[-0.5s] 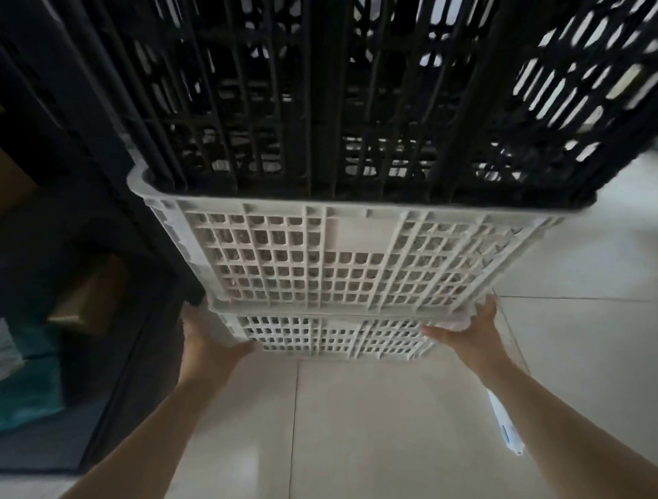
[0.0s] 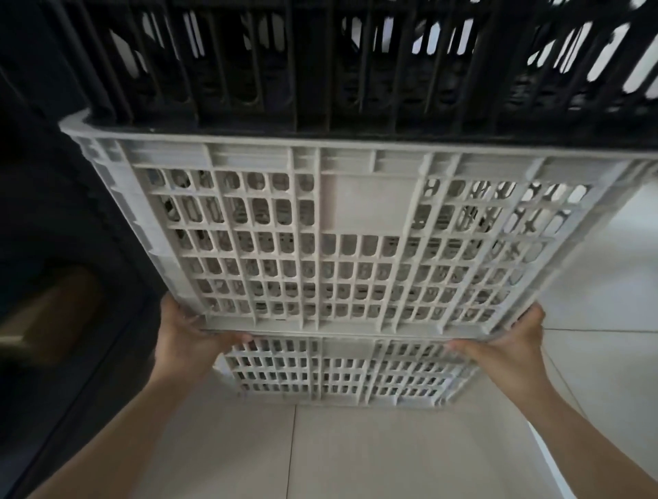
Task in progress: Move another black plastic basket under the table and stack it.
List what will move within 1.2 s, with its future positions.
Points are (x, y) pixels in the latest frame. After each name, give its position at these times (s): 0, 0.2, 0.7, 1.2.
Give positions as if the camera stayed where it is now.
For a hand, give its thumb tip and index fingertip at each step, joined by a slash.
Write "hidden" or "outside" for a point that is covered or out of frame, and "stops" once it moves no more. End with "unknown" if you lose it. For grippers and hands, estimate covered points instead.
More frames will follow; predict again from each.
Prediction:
black plastic basket: (355, 57) (356, 63) (372, 36) (366, 23)
white plastic basket: (350, 249) (350, 255) (356, 213) (356, 192)
white plastic basket: (342, 370) (343, 369) (347, 307) (349, 282)
left hand: (251, 336)/(201, 290) (251, 336)/(201, 294) (276, 278)/(233, 251) (282, 251)/(248, 224)
right hand: (447, 343)/(505, 300) (446, 346)/(505, 302) (435, 284)/(477, 258) (426, 259)/(467, 238)

